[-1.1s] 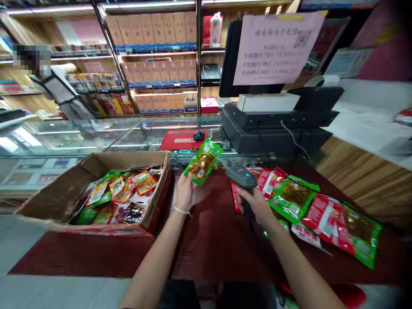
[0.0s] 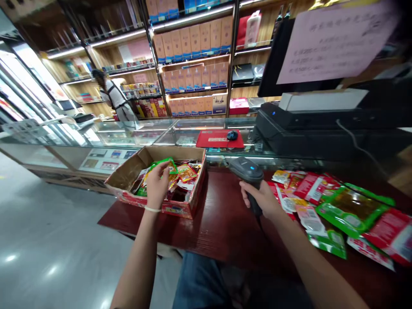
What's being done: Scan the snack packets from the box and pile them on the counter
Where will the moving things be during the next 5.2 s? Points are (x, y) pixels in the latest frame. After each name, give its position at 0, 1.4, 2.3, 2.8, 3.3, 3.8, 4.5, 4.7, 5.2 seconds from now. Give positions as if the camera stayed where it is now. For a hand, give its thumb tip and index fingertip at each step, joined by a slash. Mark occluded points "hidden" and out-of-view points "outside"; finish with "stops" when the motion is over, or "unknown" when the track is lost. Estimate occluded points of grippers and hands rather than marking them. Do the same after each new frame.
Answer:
handheld barcode scanner: (247, 173) (365, 194) (262, 189) (273, 181) (274, 166) (243, 170) (356, 202) outside outside
small clear and red snack packet: (308, 218) (295, 192) (234, 172) (234, 173) (221, 152) (197, 161) (173, 169) stops
left hand: (169, 168)/(171, 163) (291, 192)/(288, 191) (240, 177)/(236, 170) (237, 175)/(234, 172) (219, 157)/(218, 150) (181, 167)/(185, 161) (264, 174)/(266, 169) (325, 198)/(328, 194) (352, 224)/(335, 193)
right hand: (240, 182)/(245, 191) (350, 200)/(349, 209) (258, 196)/(259, 196) (267, 187)/(272, 194) (264, 174)/(268, 184) (235, 178)/(241, 182) (342, 209)/(343, 213) (406, 232)/(405, 239) outside

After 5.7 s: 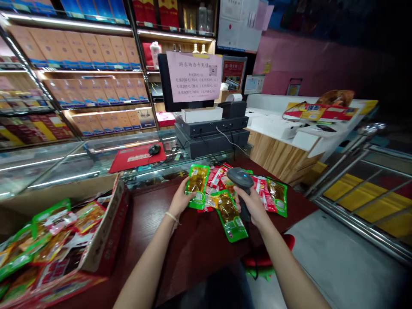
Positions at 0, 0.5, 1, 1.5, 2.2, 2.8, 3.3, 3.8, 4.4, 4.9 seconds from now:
handheld barcode scanner: (240, 180) (182, 181) (184, 189) (190, 180) (170, 181) (185, 185) (250, 190) (254, 191) (239, 191) (206, 177)
green snack packet: (196, 185) (161, 190) (161, 188) (163, 187) (70, 193) (82, 215) stops
green snack packet: (229, 215) (229, 215) (229, 215) (229, 215) (229, 215) (229, 215) (229, 215) (219, 221) (202, 214) (162, 201)
left hand: (196, 192)/(191, 177) (156, 198)/(154, 196) (155, 197)/(154, 195) (155, 195)/(154, 192) (41, 215)/(31, 203) (99, 205)/(105, 196) (227, 207)/(228, 205) (224, 223)/(222, 200) (199, 227)/(192, 209) (161, 201)/(163, 195)
right hand: (234, 186)/(238, 191) (178, 190)/(184, 190) (180, 199)/(186, 200) (185, 190)/(190, 196) (162, 193)/(169, 200) (178, 197)/(185, 204) (244, 199)/(247, 205) (248, 199)/(252, 204) (233, 198)/(237, 205) (201, 185)/(206, 190)

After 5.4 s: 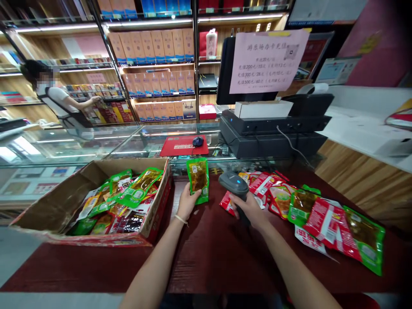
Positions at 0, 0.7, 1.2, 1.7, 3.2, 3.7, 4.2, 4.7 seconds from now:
handheld barcode scanner: (234, 185) (235, 187) (237, 179) (216, 182) (272, 182) (249, 189) (229, 205) (237, 195)
green snack packet: (198, 179) (199, 179) (198, 165) (123, 187) stops
small yellow and white snack packet: hidden hidden hidden hidden (235, 188) (203, 190) stops
left hand: (202, 190)/(199, 182) (200, 190)/(198, 184) (192, 183)/(189, 181) (127, 185)/(124, 176) (239, 195)/(234, 190) (205, 196)/(201, 191) (202, 195)/(201, 193) (203, 194)/(199, 188)
right hand: (229, 194)/(233, 197) (230, 196)/(235, 200) (229, 189)/(233, 201) (206, 193)/(213, 202) (265, 188)/(266, 200) (244, 199)/(246, 205) (226, 219)/(228, 212) (234, 205)/(240, 211)

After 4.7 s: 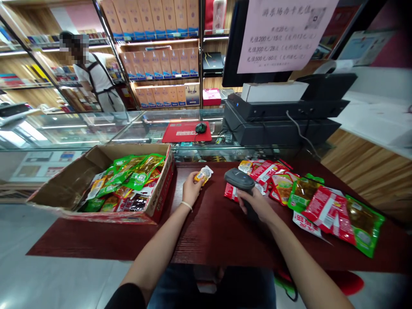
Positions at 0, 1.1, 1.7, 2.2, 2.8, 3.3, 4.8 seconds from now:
handheld barcode scanner: (239, 181) (226, 165) (269, 163) (275, 163) (249, 169) (235, 179) (217, 167)
small yellow and white snack packet: (203, 176) hidden (115, 201) (115, 201) (115, 201) (115, 201) hidden
red snack packet: (231, 191) (231, 191) (231, 191) (234, 183) (196, 172) (195, 171) hidden
left hand: (205, 180)/(201, 174) (132, 167)/(133, 161) (231, 179)/(229, 175) (235, 186)/(228, 185) (205, 173)/(202, 171) (203, 173)/(202, 174) (125, 173)/(129, 167)
right hand: (236, 190)/(241, 197) (219, 176)/(224, 185) (263, 169)/(263, 177) (269, 169)/(267, 175) (244, 177)/(248, 180) (231, 189)/(235, 189) (207, 179)/(214, 186)

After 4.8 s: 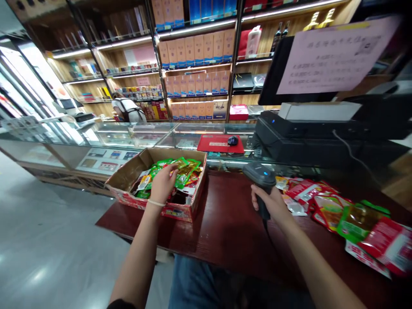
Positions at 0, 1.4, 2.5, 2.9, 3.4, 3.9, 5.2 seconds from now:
handheld barcode scanner: (260, 176) (371, 195) (276, 191) (277, 190) (288, 186) (279, 176) (365, 188)
red snack packet: hidden hidden (234, 179) (234, 179) (244, 178) (188, 158) (167, 187)
right hand: (251, 185)/(255, 193) (356, 197)/(357, 203) (272, 198)/(275, 200) (273, 197)/(277, 199) (281, 193)/(285, 202) (271, 185)/(266, 183) (353, 190)/(347, 199)

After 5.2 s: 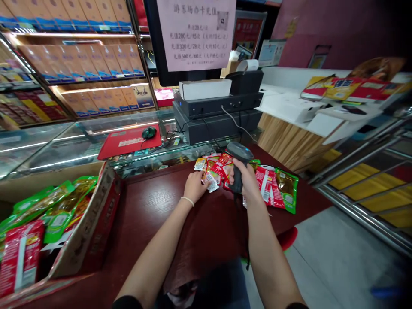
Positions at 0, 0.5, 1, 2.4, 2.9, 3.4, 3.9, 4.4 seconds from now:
handheld barcode scanner: (239, 154) (229, 157) (186, 183) (174, 171) (160, 176) (202, 157) (259, 150) (261, 150)
small clear and red snack packet: (210, 181) (192, 176) (167, 179) (126, 181) (63, 214) (58, 217) stops
left hand: (212, 181)/(207, 173) (191, 176)/(188, 177) (168, 185)/(163, 177) (99, 193)/(101, 177) (33, 213)/(45, 201) (90, 186)/(98, 175) (207, 162)/(210, 160) (221, 168)/(221, 165)
right hand: (234, 159)/(233, 167) (223, 163)/(222, 168) (184, 193)/(191, 192) (168, 184)/(176, 191) (153, 188)/(164, 193) (195, 167)/(200, 168) (250, 157)/(251, 159) (252, 156)/(252, 159)

